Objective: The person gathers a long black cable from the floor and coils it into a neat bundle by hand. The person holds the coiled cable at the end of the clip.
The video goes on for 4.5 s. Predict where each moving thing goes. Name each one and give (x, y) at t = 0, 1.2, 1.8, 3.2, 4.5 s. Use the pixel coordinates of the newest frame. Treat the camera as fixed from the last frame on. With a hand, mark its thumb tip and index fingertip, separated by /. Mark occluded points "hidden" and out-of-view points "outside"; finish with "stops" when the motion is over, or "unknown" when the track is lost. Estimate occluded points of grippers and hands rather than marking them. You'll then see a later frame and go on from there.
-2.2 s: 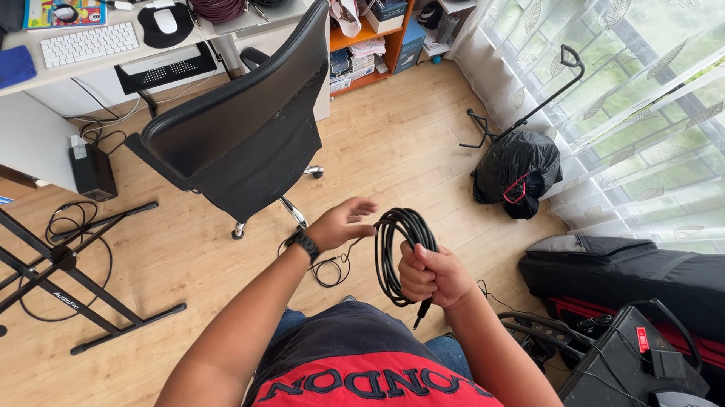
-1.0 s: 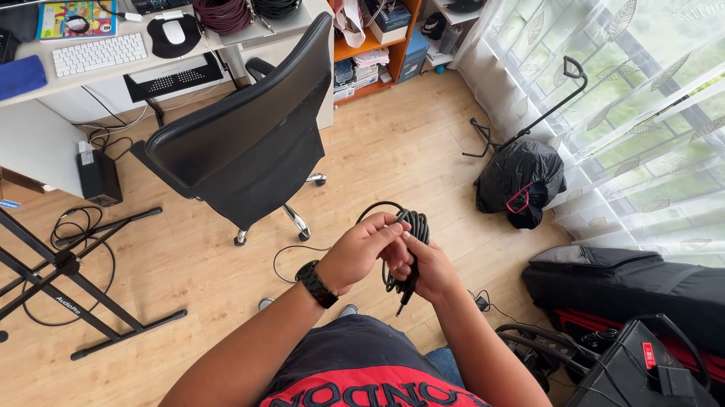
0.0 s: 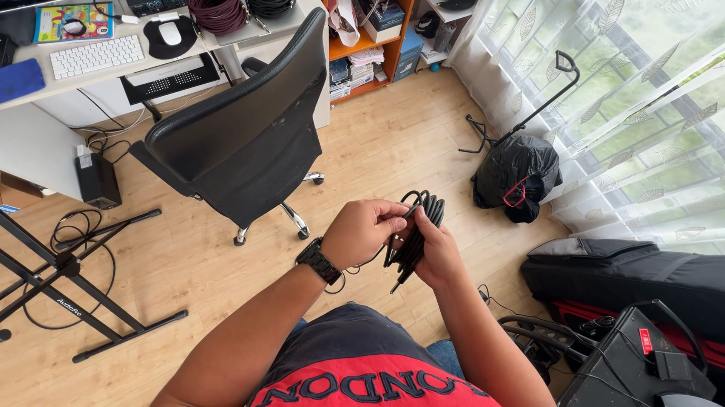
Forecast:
long black cable: (412, 234) (416, 261) (411, 264) (402, 268) (394, 284)
left hand: (397, 218)/(404, 211) (372, 216)/(377, 219) (379, 214)/(395, 219) (417, 235)/(429, 226) (406, 254)/(405, 252)
right hand: (419, 211)/(398, 206) (465, 249)/(451, 265) (451, 252)/(448, 259) (430, 265)/(422, 272) (417, 265)/(415, 287)

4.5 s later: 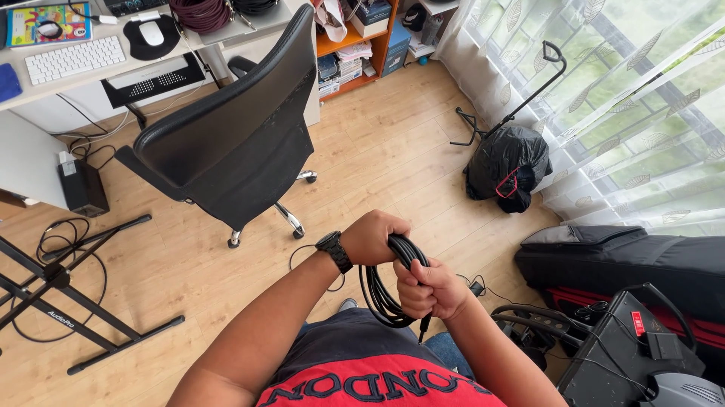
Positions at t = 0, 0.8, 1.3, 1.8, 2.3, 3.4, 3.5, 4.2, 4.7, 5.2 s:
long black cable: (394, 279) (447, 232) (421, 226) (432, 229) (414, 232) (400, 245) (400, 246) (392, 256) (396, 253) (399, 254)
left hand: (405, 249)/(403, 247) (314, 287)/(314, 285) (373, 259)/(371, 257) (380, 254)/(379, 254) (398, 247)/(389, 243) (396, 248)/(387, 228) (386, 243)/(380, 222) (397, 233)/(389, 222) (389, 228)/(392, 204) (403, 228)/(413, 212)
right hand: (416, 259)/(415, 281) (460, 216)/(456, 232) (419, 216)/(420, 231) (430, 213)/(427, 230) (403, 224)/(403, 242) (404, 238)/(403, 253) (405, 243)/(399, 254) (425, 245)/(405, 257) (421, 251)/(413, 264) (429, 259)/(419, 261)

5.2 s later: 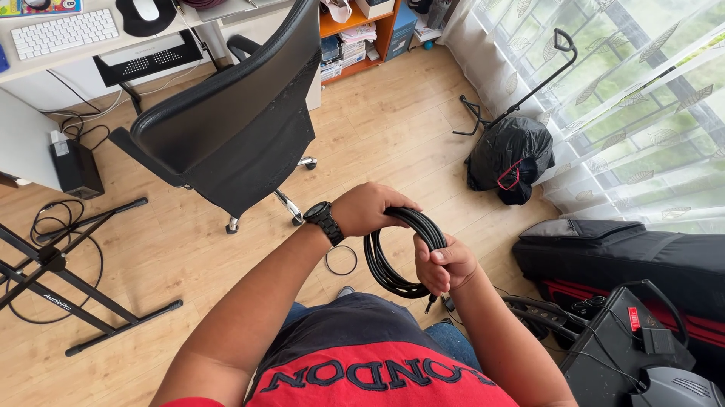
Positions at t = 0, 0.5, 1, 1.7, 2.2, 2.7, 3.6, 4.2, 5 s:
long black cable: (404, 251) (404, 248) (402, 254) (395, 263) (391, 264) (404, 247) (414, 239) (408, 225) (415, 228)
left hand: (410, 225)/(420, 208) (404, 215)/(423, 202) (401, 225)/(412, 213) (404, 236)/(407, 232) (402, 242)/(400, 232) (366, 283)/(365, 275) (382, 212)/(380, 227) (401, 211)/(400, 202) (410, 215)/(412, 206)
right hand: (435, 256)/(425, 258) (436, 256)/(428, 256) (425, 264)/(413, 261) (424, 252)/(421, 272) (418, 249)/(416, 270) (421, 231)/(419, 254) (418, 215)/(415, 232) (404, 210)/(393, 224) (417, 199)/(400, 209)

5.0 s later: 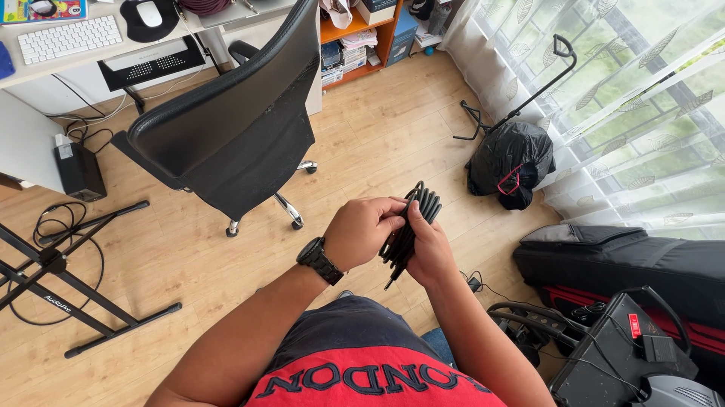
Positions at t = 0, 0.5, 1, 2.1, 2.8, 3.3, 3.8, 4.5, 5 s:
long black cable: (410, 230) (402, 242) (367, 271) (321, 279) (340, 278) (352, 273) (356, 279) (347, 277) (399, 289)
left hand: (406, 217)/(408, 208) (341, 224)/(346, 204) (319, 229)/(328, 234) (331, 245)/(361, 227) (365, 252)/(392, 254) (387, 250)/(413, 254) (386, 246)/(409, 259) (380, 261)/(396, 262) (336, 276)/(345, 267)
right hand: (412, 200)/(395, 211) (426, 238)/(423, 252) (412, 271)/(402, 290) (345, 281)/(335, 296) (363, 295)/(351, 297) (393, 295)/(383, 298) (378, 303)/(372, 301) (388, 278)/(372, 303) (431, 296)/(416, 322)

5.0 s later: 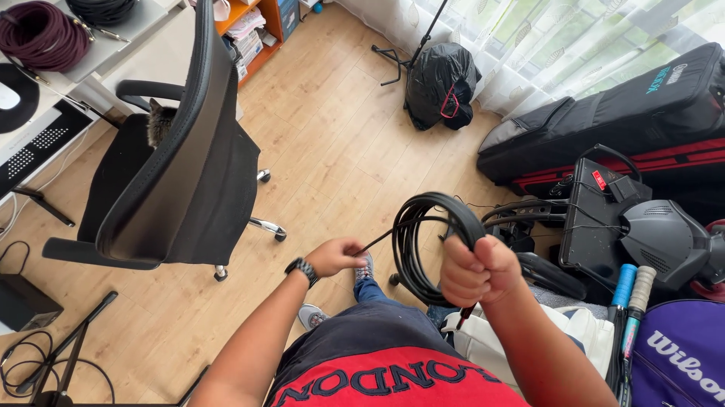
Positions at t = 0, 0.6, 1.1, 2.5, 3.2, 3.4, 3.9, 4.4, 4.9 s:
long black cable: (436, 248) (449, 222) (428, 221) (405, 249) (414, 254) (416, 252) (413, 257) (401, 253) (418, 228)
left hand: (365, 264)/(366, 253) (343, 262)/(348, 261) (407, 239)/(402, 237) (398, 239)/(400, 189) (416, 220)/(437, 205) (425, 223)/(441, 214) (418, 220)/(442, 214) (404, 225)/(414, 214) (360, 265)/(369, 258)
right hand: (486, 241)/(480, 268) (448, 206)/(447, 226) (418, 218)/(418, 234) (442, 252)/(442, 270) (446, 262)/(438, 272) (452, 259)/(427, 266) (437, 268)/(429, 274) (431, 243)/(428, 268) (438, 218)/(438, 242)

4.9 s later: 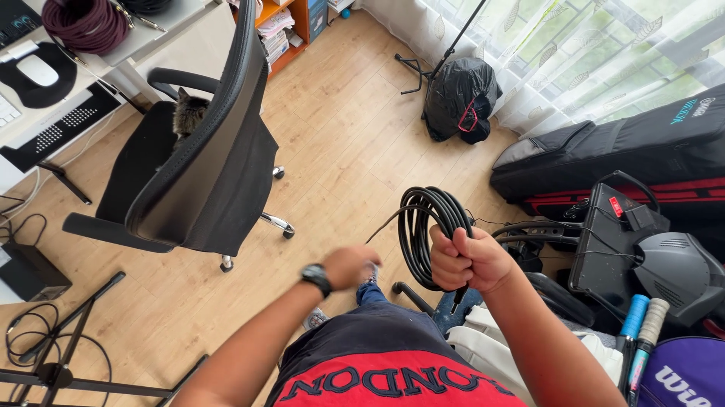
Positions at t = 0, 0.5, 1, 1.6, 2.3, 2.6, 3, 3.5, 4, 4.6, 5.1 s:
long black cable: (434, 237) (422, 235) (425, 232) (425, 230) (434, 232) (438, 253) (436, 257) (417, 262) (383, 257) (326, 265) (189, 347)
left hand: (370, 269)/(379, 263) (335, 255)/(330, 258) (374, 227)/(382, 230) (412, 221)/(413, 211) (392, 237)/(400, 228) (388, 228)/(397, 215) (381, 217)/(391, 214) (416, 256)/(418, 189) (383, 225)/(386, 219) (296, 263)/(300, 243) (154, 366)/(140, 343)
right hand: (459, 229)/(456, 253) (447, 223)/(442, 247) (429, 211)/(424, 229) (423, 216)/(411, 220) (443, 224)/(432, 233) (484, 253)/(478, 270) (481, 255)/(469, 275) (448, 265)/(445, 285) (413, 249)/(398, 237) (347, 267)/(332, 249) (208, 336)/(200, 323)

